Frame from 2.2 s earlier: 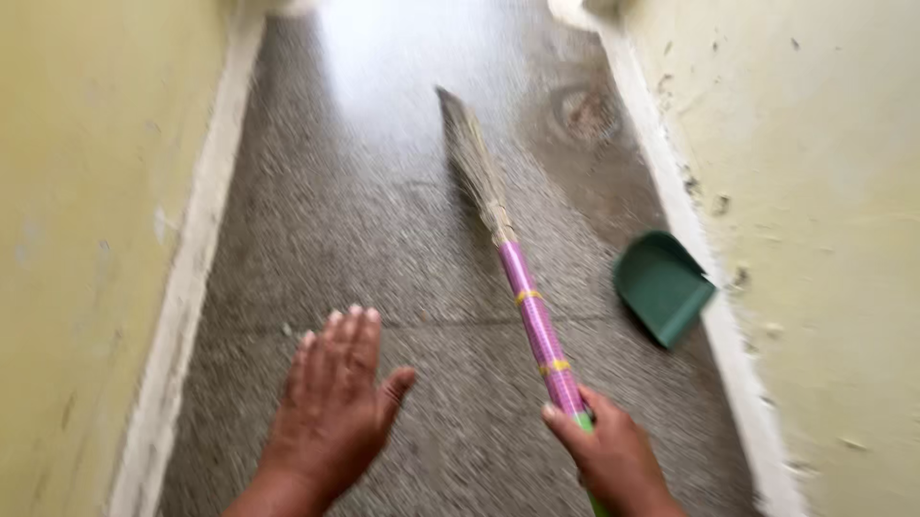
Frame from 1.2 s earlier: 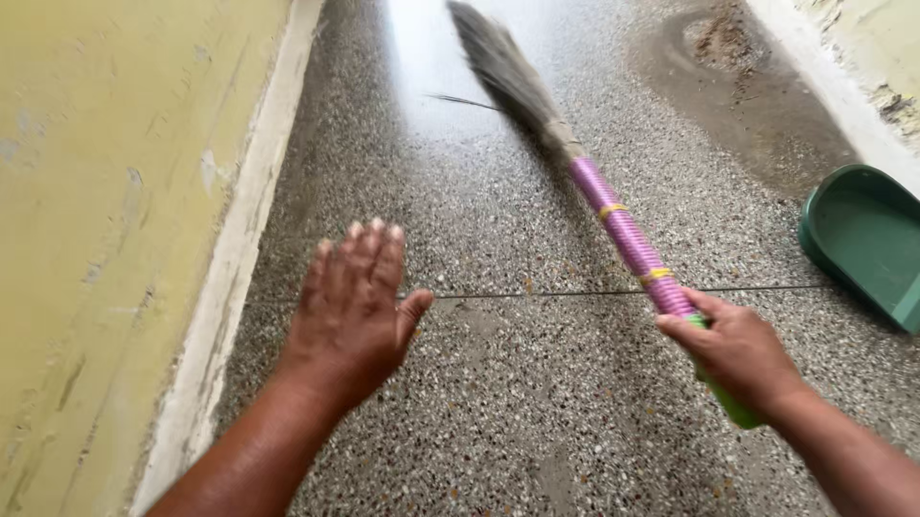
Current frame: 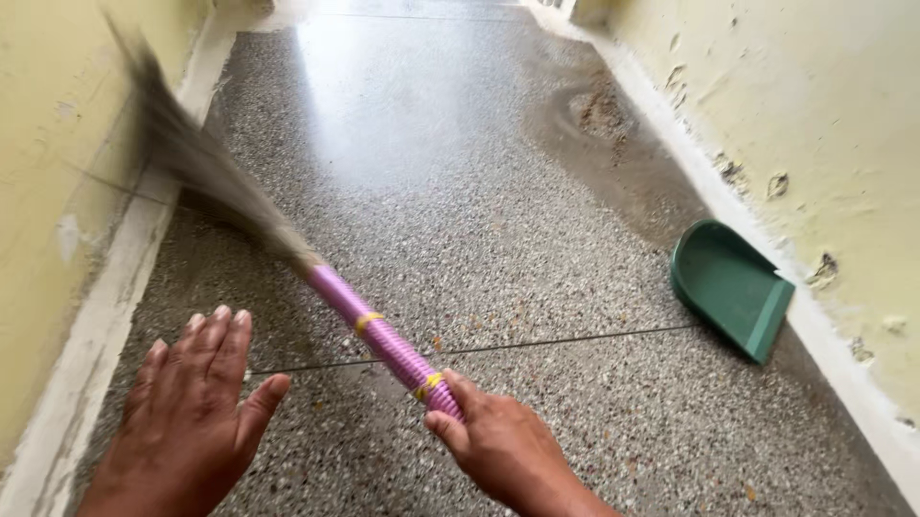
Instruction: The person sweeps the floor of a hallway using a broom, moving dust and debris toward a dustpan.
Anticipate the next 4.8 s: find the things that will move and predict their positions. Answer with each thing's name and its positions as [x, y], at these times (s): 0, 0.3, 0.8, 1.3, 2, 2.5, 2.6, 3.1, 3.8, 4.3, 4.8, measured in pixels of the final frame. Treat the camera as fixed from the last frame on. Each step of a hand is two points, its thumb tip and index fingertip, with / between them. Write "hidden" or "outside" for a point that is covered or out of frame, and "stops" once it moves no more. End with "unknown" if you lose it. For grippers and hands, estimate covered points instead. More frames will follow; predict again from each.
grass broom with pink and green handle: [328, 283] [401, 248] [538, 221] [420, 245] [532, 209] [561, 192] [536, 194] [515, 245] [527, 224] [518, 263] [622, 244]
left hand: [273, 389]/[235, 314] [283, 384]/[250, 310] [309, 365]/[279, 290] [377, 326]/[353, 260] [375, 340]/[358, 280] [407, 340]/[393, 261] [410, 345]/[385, 278] [432, 338]/[408, 265] [442, 332]/[415, 256] [450, 333]/[422, 262] [434, 340]/[409, 269]
right hand: [428, 415]/[445, 373] [482, 377]/[500, 349] [569, 344]/[587, 330] [537, 396]/[547, 350] [582, 327]/[592, 313] [607, 323]/[612, 303] [597, 333]/[608, 305] [597, 370]/[603, 342] [615, 384]/[630, 353] [624, 402]/[629, 367] [697, 374]/[711, 349]

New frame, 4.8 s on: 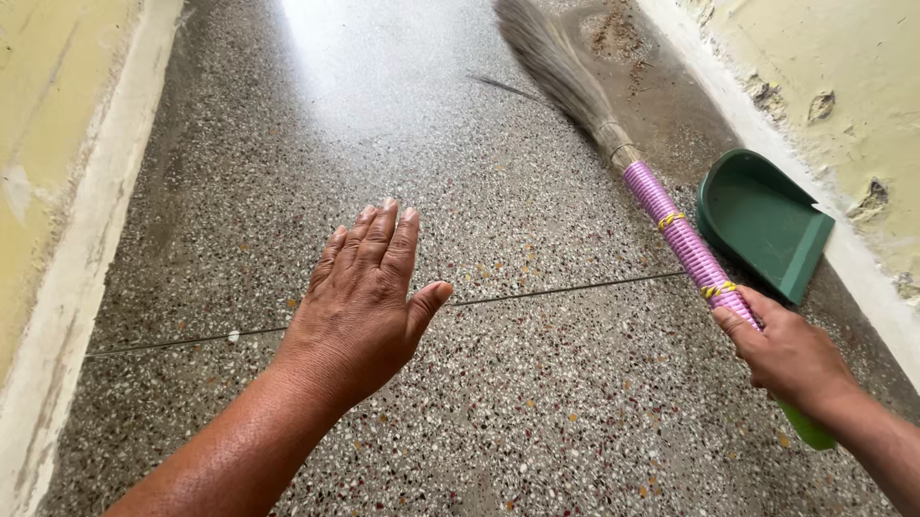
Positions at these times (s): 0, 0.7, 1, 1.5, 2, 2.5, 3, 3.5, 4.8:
grass broom with pink and green handle: [643, 181] [507, 206] [564, 182] [514, 175] [525, 204] [616, 200] [411, 187] [522, 159] [433, 103]
left hand: [441, 289]/[410, 212] [471, 253]/[460, 176] [464, 247]/[457, 175] [440, 239]/[433, 171] [435, 246]/[430, 179] [431, 242]/[422, 176] [391, 224]/[384, 160] [327, 218]/[318, 162] [337, 207]/[329, 157]
right hand: [721, 317]/[737, 291] [627, 360]/[635, 305] [652, 335]/[679, 300] [599, 352]/[629, 317] [606, 361]/[632, 324] [667, 352]/[704, 323] [530, 353]/[550, 294] [588, 282]/[623, 246] [488, 235]/[504, 209]

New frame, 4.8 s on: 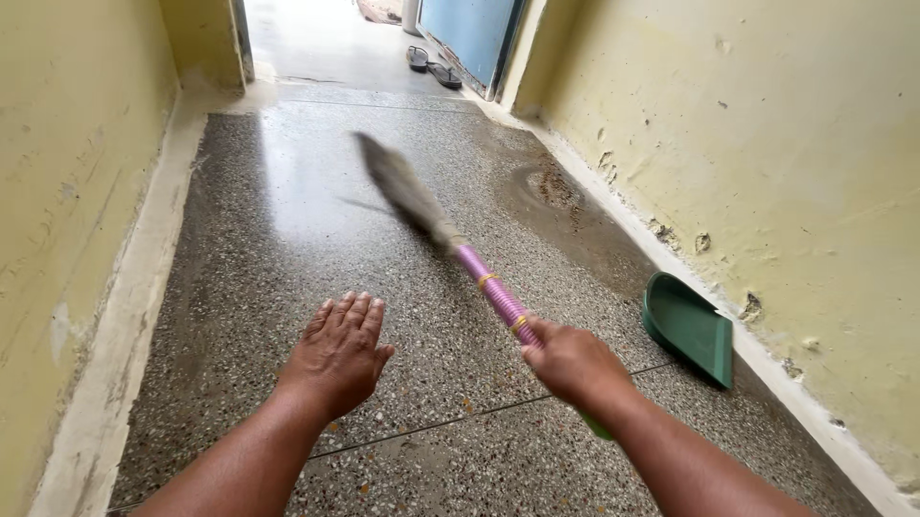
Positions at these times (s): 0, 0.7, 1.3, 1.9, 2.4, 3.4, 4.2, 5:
grass broom with pink and green handle: [469, 258] [541, 276] [499, 326] [536, 315] [552, 315] [519, 350] [554, 293] [578, 345]
left hand: [387, 343]/[374, 300] [410, 350]/[405, 300] [435, 389]/[436, 326] [452, 387]/[448, 327] [466, 385]/[456, 327] [478, 393]/[473, 330] stops
right hand: [525, 358]/[528, 335] [565, 411]/[589, 371] [580, 464]/[579, 414] [589, 439]/[603, 440] [627, 427]/[642, 464] [613, 478]/[625, 512] [611, 435]/[608, 488] [556, 427]/[523, 461]

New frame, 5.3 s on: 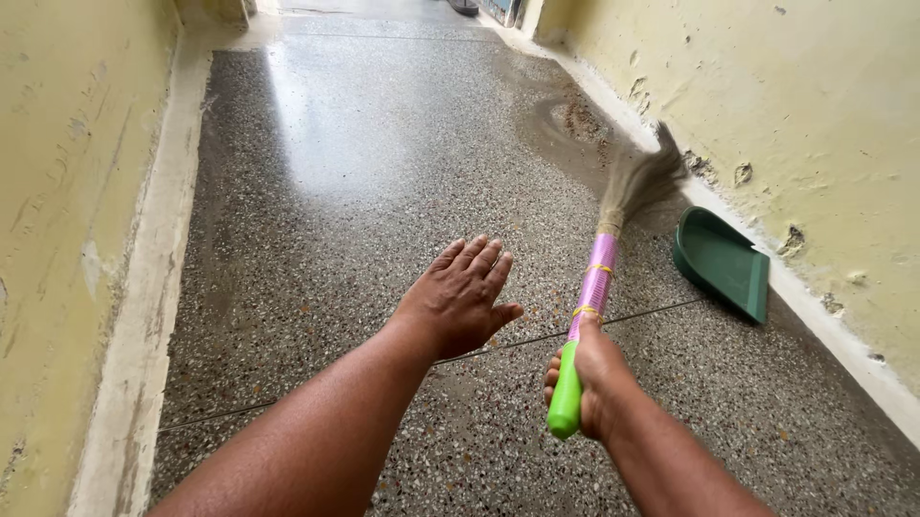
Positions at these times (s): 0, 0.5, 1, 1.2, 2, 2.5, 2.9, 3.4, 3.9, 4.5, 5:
grass broom with pink and green handle: [604, 250] [576, 219] [636, 249] [623, 250] [608, 212] [592, 223] [570, 190] [502, 215] [557, 206] [552, 190] [548, 226]
right hand: [597, 314]/[562, 352] [595, 297]/[560, 341] [620, 310]/[580, 342] [599, 315]/[580, 341] [585, 300]/[568, 332] [591, 279]/[564, 314] [567, 291]/[553, 325] [557, 320]/[573, 340] [603, 293]/[622, 319] [605, 311]/[620, 341] [616, 334]/[634, 355]

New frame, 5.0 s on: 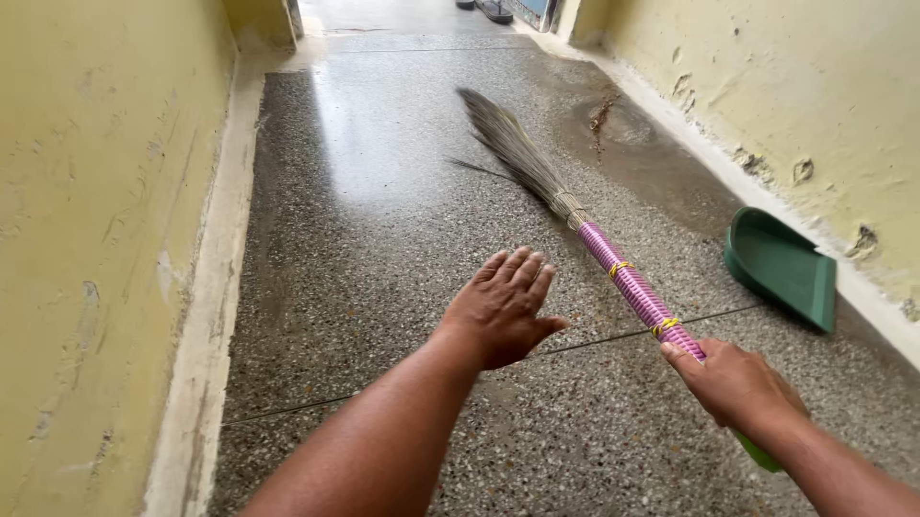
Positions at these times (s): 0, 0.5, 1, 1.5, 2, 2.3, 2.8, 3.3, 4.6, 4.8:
grass broom with pink and green handle: [594, 237] [644, 221] [577, 195] [637, 238] [661, 201] [597, 232] [632, 228] [620, 183] [643, 185] [587, 168]
left hand: [564, 318]/[547, 263] [562, 322]/[548, 268] [547, 314]/[524, 262] [537, 315]/[510, 264] [521, 322]/[497, 278] [511, 340]/[491, 292] [520, 320]/[497, 275] [529, 323]/[507, 276] stops
right hand: [667, 349]/[687, 372] [696, 321]/[717, 360] [648, 325]/[668, 344] [692, 353]/[707, 379] [739, 328]/[743, 338] [723, 366]/[726, 322] [737, 318]/[756, 302] [711, 309]/[733, 299] [728, 290]/[724, 286] [696, 307]/[705, 278]

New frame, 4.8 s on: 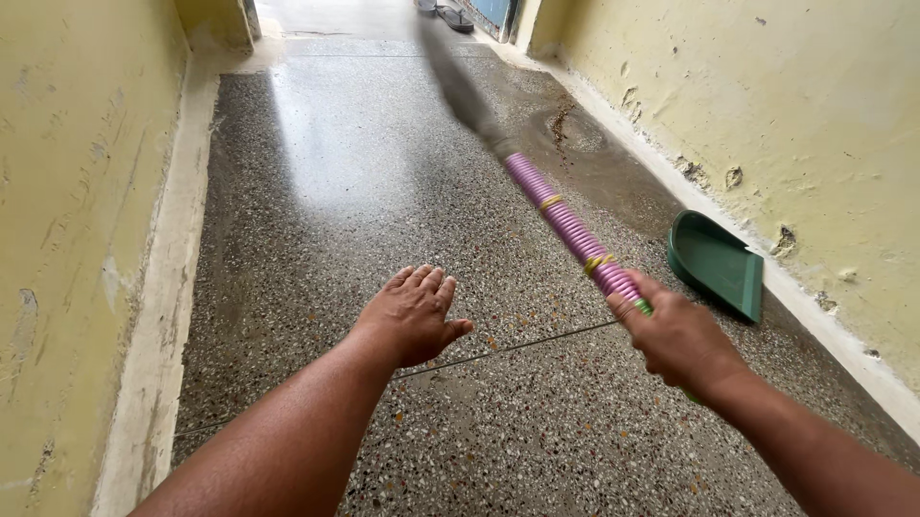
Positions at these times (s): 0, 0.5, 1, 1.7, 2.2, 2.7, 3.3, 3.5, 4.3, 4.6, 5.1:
grass broom with pink and green handle: [523, 172] [492, 234] [597, 224] [452, 220] [546, 219] [552, 183] [533, 244] [571, 247] [594, 219] [511, 262] [565, 234]
right hand: [622, 300]/[633, 273] [604, 340]/[608, 307] [661, 318]/[680, 295] [564, 321]/[575, 293] [599, 310]/[607, 299] [585, 282]/[591, 287] [618, 356]/[628, 330] [655, 362]/[671, 337] [691, 360]/[709, 335] [647, 390]/[649, 347] [642, 340]/[661, 318]

